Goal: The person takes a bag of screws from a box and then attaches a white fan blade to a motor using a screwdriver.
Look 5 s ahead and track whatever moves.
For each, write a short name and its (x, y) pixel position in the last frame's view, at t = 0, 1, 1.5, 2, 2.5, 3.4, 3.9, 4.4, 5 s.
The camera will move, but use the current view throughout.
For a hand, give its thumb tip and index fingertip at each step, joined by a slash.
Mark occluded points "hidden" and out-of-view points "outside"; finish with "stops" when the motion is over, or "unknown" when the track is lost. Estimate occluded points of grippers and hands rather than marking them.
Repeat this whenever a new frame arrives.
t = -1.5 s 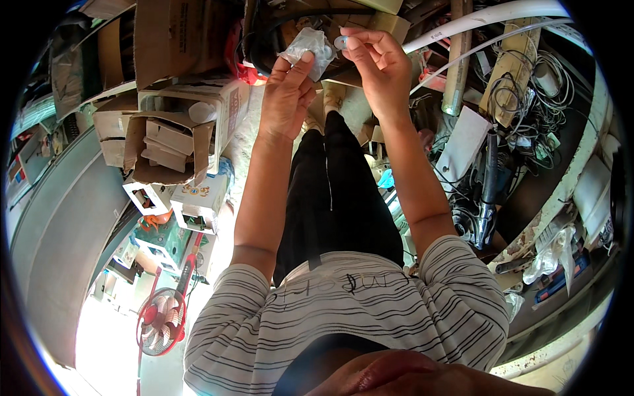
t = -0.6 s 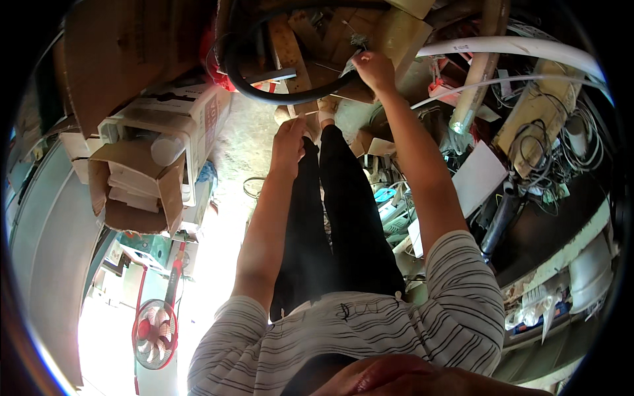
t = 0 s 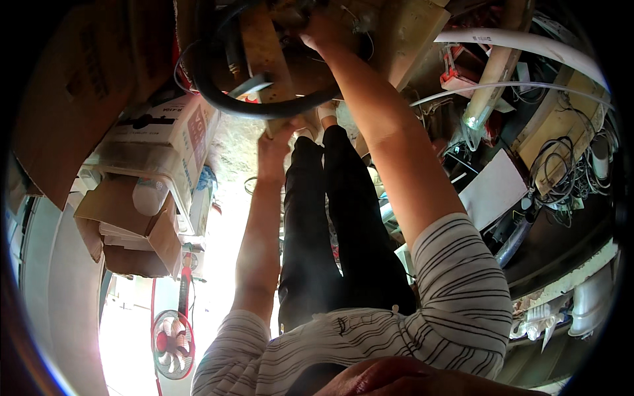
brown wooden plank: (266, 61) (232, 74) (233, 75) (234, 80) (235, 82) (268, 69) (268, 69) hidden hidden
small metal washer: hidden hidden hidden hidden hidden hidden (272, 216) (203, 316) hidden
left hand: (293, 121)/(292, 123) (228, 128)/(224, 118) (227, 130)/(227, 136) (228, 133)/(229, 142) (230, 135)/(229, 133) (251, 161)/(250, 149) (281, 280)/(286, 267) (262, 314)/(261, 315) (228, 345)/(224, 346)
right hand: (300, 22)/(314, 10) (336, 21)/(338, 22) (342, 38)/(344, 37) (350, 27)/(366, 23) (309, 45)/(307, 44) (385, 62)/(386, 65) (262, 211)/(278, 221) (203, 316)/(209, 314) (234, 357)/(232, 356)

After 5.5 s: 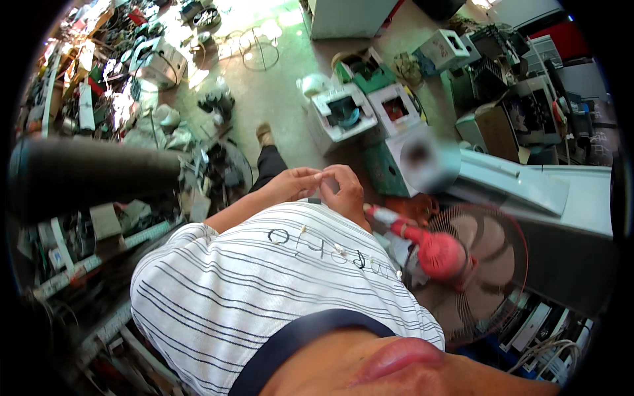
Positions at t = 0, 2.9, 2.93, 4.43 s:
left hand: (317, 172)/(320, 174) outside outside unknown
right hand: (322, 181)/(325, 175) outside outside outside

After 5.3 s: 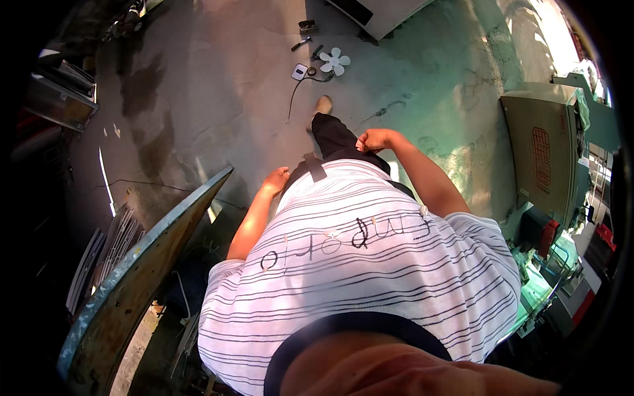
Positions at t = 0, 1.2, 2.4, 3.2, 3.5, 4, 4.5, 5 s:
small metal washer: hidden hidden (330, 45) (332, 48) (333, 49) (332, 54) (332, 59) (332, 64)
left hand: (289, 172)/(289, 166) (221, 22)/(216, 24) (333, 47)/(333, 49) (331, 46)/(337, 47) (331, 49)/(335, 49) (331, 46)/(335, 47) (332, 51)/(333, 52) (331, 57)/(330, 57)
right hand: (361, 150)/(362, 150) (214, 76)/(210, 82) (336, 62)/(337, 64) (329, 70)/(331, 72) (331, 72)/(331, 71) (331, 68)/(329, 67) stops

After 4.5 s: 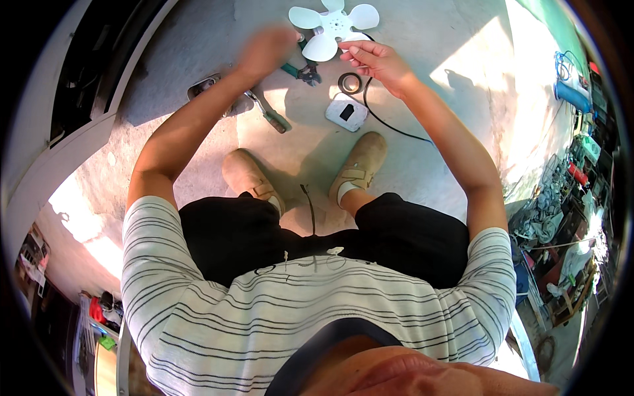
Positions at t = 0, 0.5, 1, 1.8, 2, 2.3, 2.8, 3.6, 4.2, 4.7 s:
small metal washer: (316, 38) (340, 39) (336, 24) (335, 23) (335, 23) (335, 23) (335, 23) hidden hidden hidden
left hand: (297, 39)/(295, 37) (330, 40)/(317, 43) (324, 36)/(316, 39) (323, 40)/(310, 41) (324, 40)/(313, 41) (323, 40)/(315, 41) (319, 45)/(314, 43) (322, 45)/(316, 42) (327, 37)/(322, 41) (335, 27)/(323, 26)
right hand: (351, 47)/(341, 47) (346, 38)/(343, 40) (344, 17)/(348, 22) (362, 7)/(354, 8) (355, 12)/(349, 16) (349, 16)/(345, 11) (345, 22)/(345, 19) (340, 23)/(342, 20) (347, 23)/(351, 23) (347, 23)/(351, 23)

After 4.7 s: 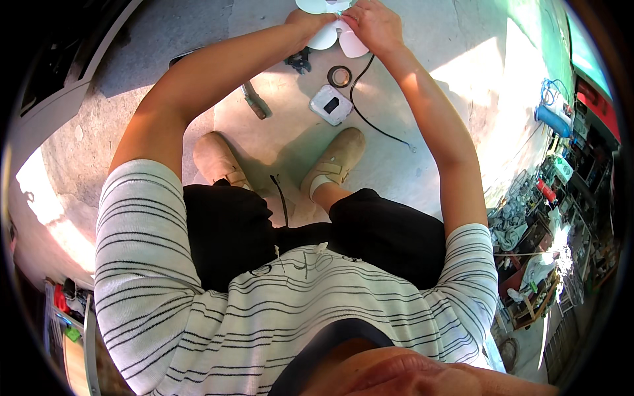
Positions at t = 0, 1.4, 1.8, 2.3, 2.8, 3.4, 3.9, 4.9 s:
right hand: (352, 17)/(357, 18) (354, 15)/(354, 16) (357, 16)/(356, 17) (352, 15)/(352, 16) (353, 15)/(355, 16) (353, 15)/(353, 16) (354, 14)/(354, 17) (370, 48)/(371, 45)

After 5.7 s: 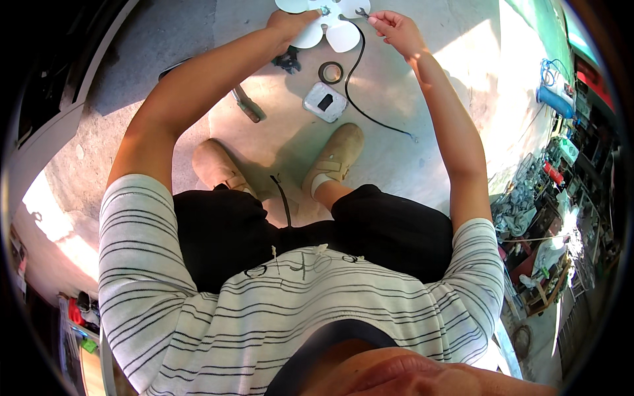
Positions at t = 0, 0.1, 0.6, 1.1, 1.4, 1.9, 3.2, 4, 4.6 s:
small metal wrench: (365, 14) (351, 17) (343, 14) (334, 13) (336, 11) (334, 12) (341, 15) (329, 10) (333, 20)
left hand: (328, 6)/(310, 18) (328, 7)/(311, 18) (328, 10)/(312, 17) (319, 14)/(306, 16) (324, 7)/(311, 17) (320, 9)/(311, 14) (322, 6)/(310, 12) (315, 11)/(306, 16) (326, 7)/(314, 13)
right hand: (371, 20)/(371, 22) (359, 17)/(359, 20) (350, 16)/(348, 18) (341, 15)/(342, 18) (343, 13)/(346, 15) (345, 13)/(350, 14) (337, 15)/(335, 22) (339, 10)/(343, 13) (332, 19)/(332, 25)

